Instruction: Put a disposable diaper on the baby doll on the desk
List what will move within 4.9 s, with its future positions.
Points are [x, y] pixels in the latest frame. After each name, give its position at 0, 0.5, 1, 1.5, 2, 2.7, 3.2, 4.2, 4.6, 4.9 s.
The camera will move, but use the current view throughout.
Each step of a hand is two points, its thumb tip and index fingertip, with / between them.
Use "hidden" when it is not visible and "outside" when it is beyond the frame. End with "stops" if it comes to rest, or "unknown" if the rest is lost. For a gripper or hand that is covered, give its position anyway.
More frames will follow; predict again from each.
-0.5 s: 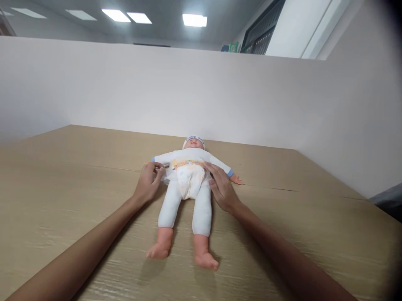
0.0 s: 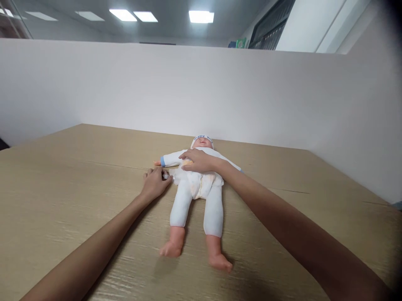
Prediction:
left hand: [170, 176]/[164, 177] [174, 161]/[170, 156] [186, 157]/[183, 151] [184, 153]/[186, 152] [188, 157]/[184, 163] [192, 176]/[192, 179] [196, 198]/[183, 191] [192, 200]/[186, 197] [193, 195]/[180, 184] [194, 197]/[184, 188]
right hand: [182, 167]/[178, 159] [179, 169]/[186, 177] [199, 148]/[202, 163] [192, 157]/[200, 166] [194, 159]/[202, 166] [202, 184]/[198, 184] [209, 204]/[207, 201] [200, 210]/[203, 204] [206, 197]/[217, 191] [206, 196]/[210, 198]

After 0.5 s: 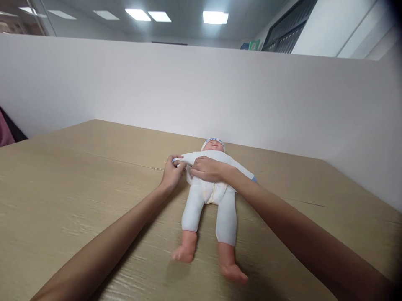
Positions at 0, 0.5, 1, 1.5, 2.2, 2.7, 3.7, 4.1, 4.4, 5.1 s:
left hand: [186, 163]/[181, 158] [199, 161]/[196, 154] [198, 157]/[199, 156] [201, 161]/[195, 166] [207, 182]/[207, 184] [209, 203]/[195, 195] [204, 205]/[198, 202] [206, 200]/[192, 188] [207, 203]/[195, 192] [206, 203]/[194, 195]
right hand: [191, 172]/[197, 181] [214, 153]/[215, 168] [205, 161]/[213, 171] [207, 163]/[215, 170] [218, 191]/[213, 190] [222, 211]/[220, 208] [212, 216]/[215, 211] [219, 203]/[230, 198] [218, 203]/[223, 205] [215, 207]/[217, 206]

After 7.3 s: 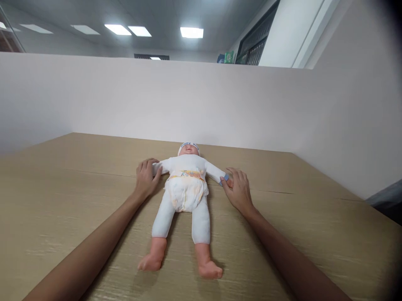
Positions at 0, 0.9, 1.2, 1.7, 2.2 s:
baby doll in white outfit: [187, 179] [195, 215] hidden hidden hidden
white disposable diaper: [186, 191] [198, 233] outside hidden hidden
left hand: [162, 167]/[159, 164] [159, 192]/[157, 198] outside unknown
right hand: [223, 177]/[225, 171] [225, 198]/[221, 201] outside outside unknown

